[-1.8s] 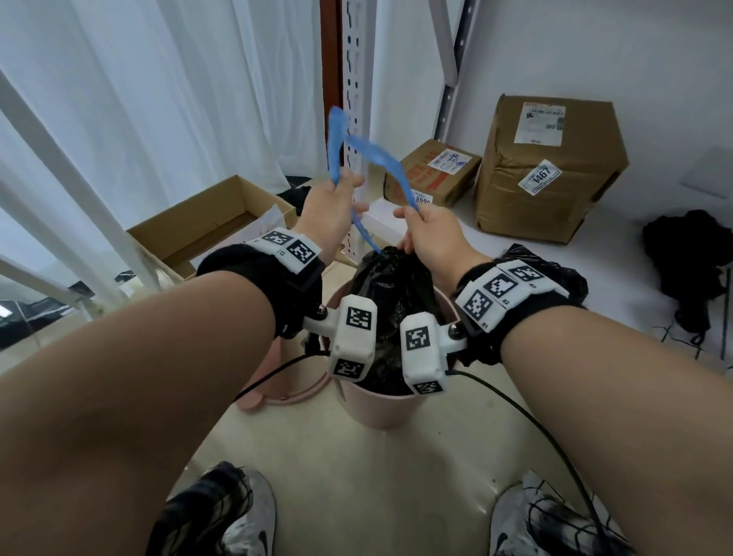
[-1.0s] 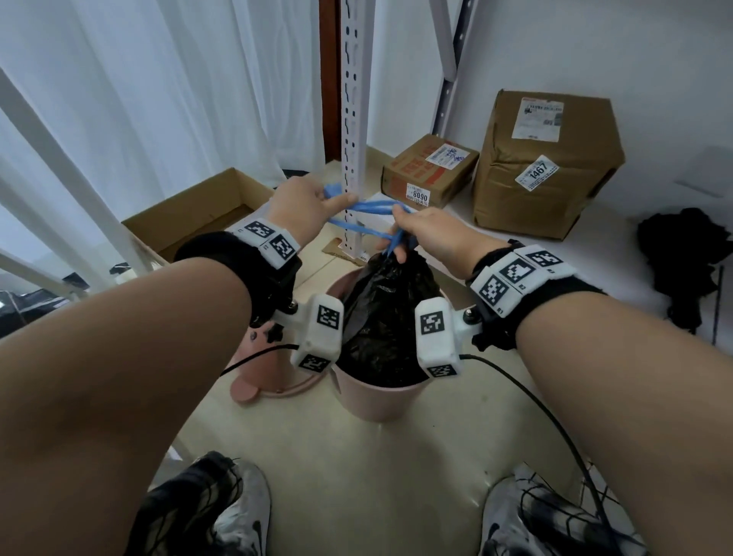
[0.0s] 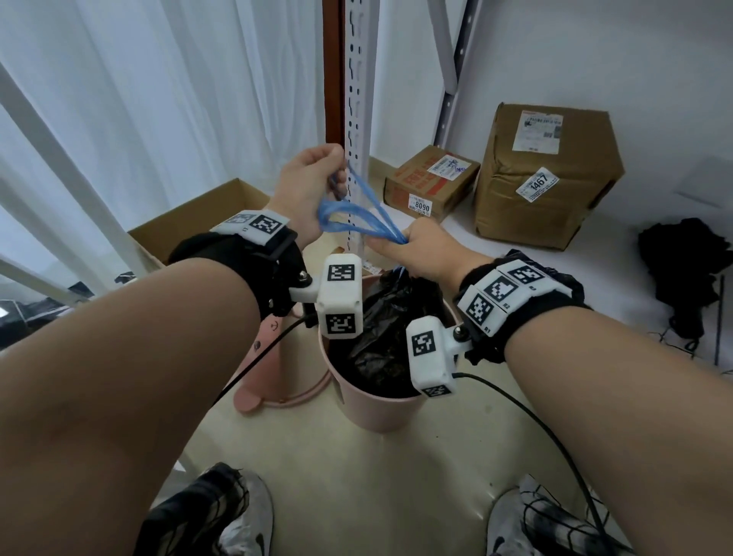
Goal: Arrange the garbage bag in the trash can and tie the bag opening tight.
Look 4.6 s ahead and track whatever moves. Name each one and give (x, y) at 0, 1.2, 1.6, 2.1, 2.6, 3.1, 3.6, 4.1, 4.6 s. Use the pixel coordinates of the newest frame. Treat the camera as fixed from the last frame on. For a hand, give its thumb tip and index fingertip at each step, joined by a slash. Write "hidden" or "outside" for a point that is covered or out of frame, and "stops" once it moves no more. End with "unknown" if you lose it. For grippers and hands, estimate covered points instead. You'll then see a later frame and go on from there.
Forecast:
black garbage bag with blue drawstring: (387, 327) (395, 326) (398, 324) (399, 326) (398, 325) (396, 324) (401, 319) (395, 322) (395, 322)
left hand: (340, 153)/(339, 154) (396, 223)/(383, 223) (401, 247)/(388, 254) (388, 259)/(401, 257) (397, 252)/(390, 256) (396, 213)/(396, 232) (373, 205)/(377, 213) (346, 221)/(353, 228) (333, 208)/(339, 213)
right hand: (364, 236)/(404, 259) (401, 222)/(399, 238) (405, 232)/(400, 241) (399, 245)/(403, 244) (395, 252)/(400, 250) (398, 239)/(407, 238) (414, 229)/(414, 242) (405, 233)/(405, 250) (425, 219)/(424, 241)

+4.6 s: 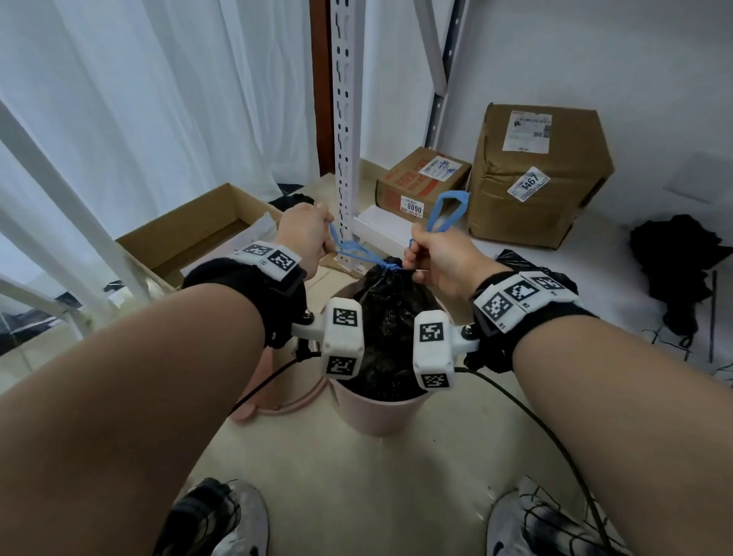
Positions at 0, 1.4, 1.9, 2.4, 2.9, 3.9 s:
left hand: (322, 213)/(328, 218) (376, 237)/(385, 257) (358, 249)/(343, 252) (388, 265)/(392, 258) (387, 259)/(391, 262) (385, 248)/(379, 250)
right hand: (415, 222)/(415, 244) (401, 227)/(393, 240) (405, 226)/(393, 243) (389, 254)/(389, 251) (392, 260)/(393, 254) (388, 247)/(391, 249)

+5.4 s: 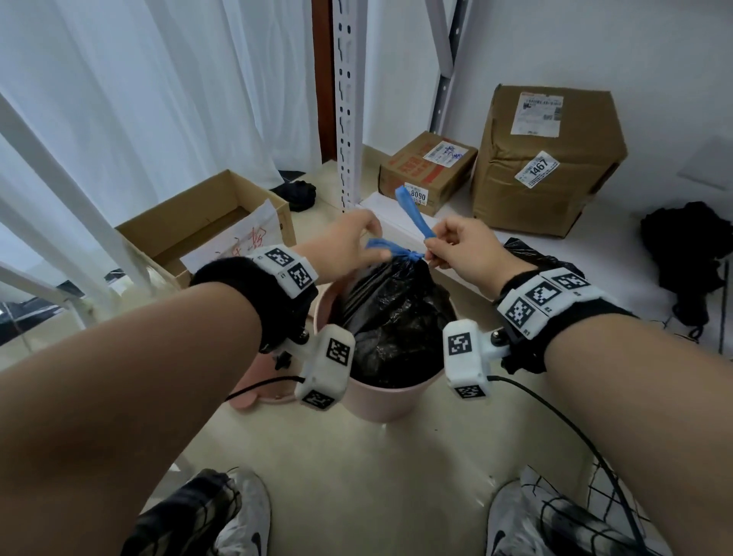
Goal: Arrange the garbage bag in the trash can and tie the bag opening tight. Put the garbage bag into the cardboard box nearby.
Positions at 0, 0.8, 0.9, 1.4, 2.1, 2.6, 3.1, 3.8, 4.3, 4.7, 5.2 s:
black garbage bag with blue drawstring: (392, 319) (401, 324) (398, 316) (403, 283) (390, 264) (409, 221) (392, 168) (262, 155) (201, 164) (208, 208) (233, 208)
pink trash can: (384, 391) (403, 391) (400, 385) (401, 362) (386, 359) (378, 324) stops
left hand: (388, 252)/(379, 234) (385, 284)/(389, 286) (382, 276)/(383, 276) (387, 235)/(399, 228) (381, 172)/(381, 174) (414, 101)/(418, 98) outside (195, 6)/(196, 23) (168, 92)/(164, 103) (178, 164)/(178, 168) (218, 207)/(197, 187)
right hand: (428, 240)/(430, 241) (448, 313)/(439, 314) (444, 297)/(442, 303) (466, 301)/(466, 308) (447, 301)/(440, 315) (494, 157)/(477, 184) (402, 27)/(410, 48) (255, 75)/(272, 34) (258, 155)/(259, 129) (254, 200)/(251, 177) (258, 218)/(259, 198)

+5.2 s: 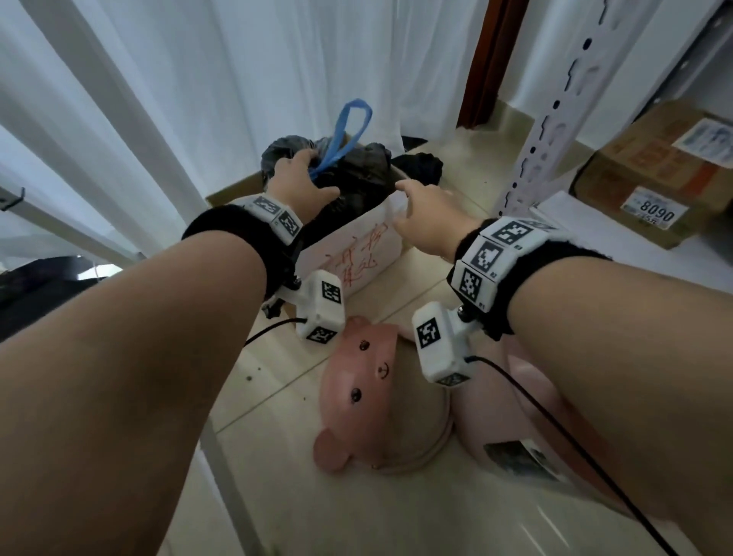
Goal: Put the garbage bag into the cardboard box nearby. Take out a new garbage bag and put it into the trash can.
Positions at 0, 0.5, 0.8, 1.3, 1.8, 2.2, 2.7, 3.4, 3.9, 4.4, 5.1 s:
black garbage bag with blue drawstring: (344, 183) (311, 169) stops
left hand: (338, 189)/(312, 156) (503, 191)/(458, 130) (659, 373)/(584, 285) (528, 432)/(505, 381) (597, 429)/(587, 371) outside outside outside unknown
right hand: (395, 217)/(397, 183) (637, 257)/(636, 189) outside outside/(727, 404) outside outside outside outside outside unknown

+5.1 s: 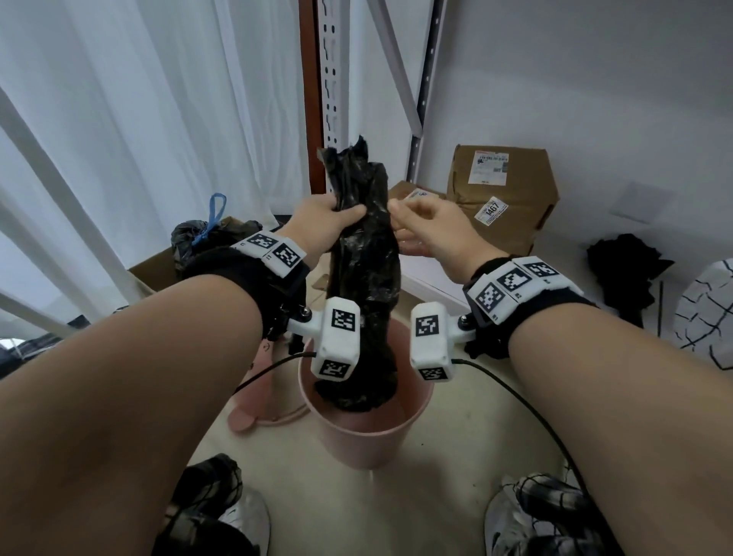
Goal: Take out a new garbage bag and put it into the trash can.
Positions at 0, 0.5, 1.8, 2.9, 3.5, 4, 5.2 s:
empty black garbage bag: (364, 275) (372, 260) (379, 263) (367, 260) (357, 243) (373, 263) (397, 280)
left hand: (362, 208)/(364, 213) (373, 194)/(377, 198) (388, 206)/(364, 225) (290, 145)/(284, 156) (338, 149)/(347, 157) (377, 185)/(377, 192) (303, 244)/(283, 224)
right hand: (389, 203)/(390, 214) (405, 203)/(400, 221) (412, 200)/(404, 183) (454, 203)/(457, 193) (358, 205)/(372, 173) (384, 198)/(377, 205) (474, 184)/(465, 193)

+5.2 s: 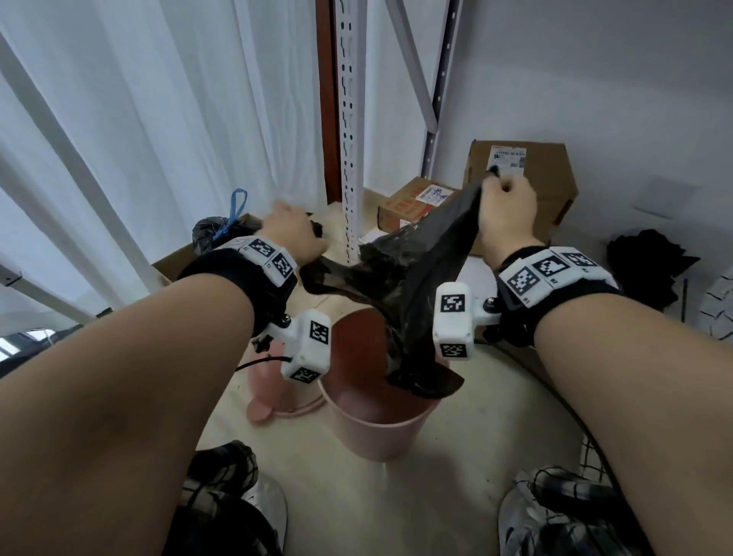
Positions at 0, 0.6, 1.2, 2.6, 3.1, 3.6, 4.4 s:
empty black garbage bag: (412, 275) (394, 292) (381, 266) (382, 260) (390, 265) (387, 260) (388, 275)
left hand: (321, 239)/(302, 220) (383, 194)/(381, 198) (302, 202)/(307, 190) (306, 180)/(314, 183) (306, 204)/(314, 200) (319, 223)/(309, 215) (392, 201)/(388, 212)
right hand: (491, 179)/(482, 188) (396, 198)/(395, 194) (467, 215)/(455, 211) (428, 247)/(442, 254) (471, 218)/(459, 207) (479, 187)/(481, 197) (414, 231)/(397, 224)

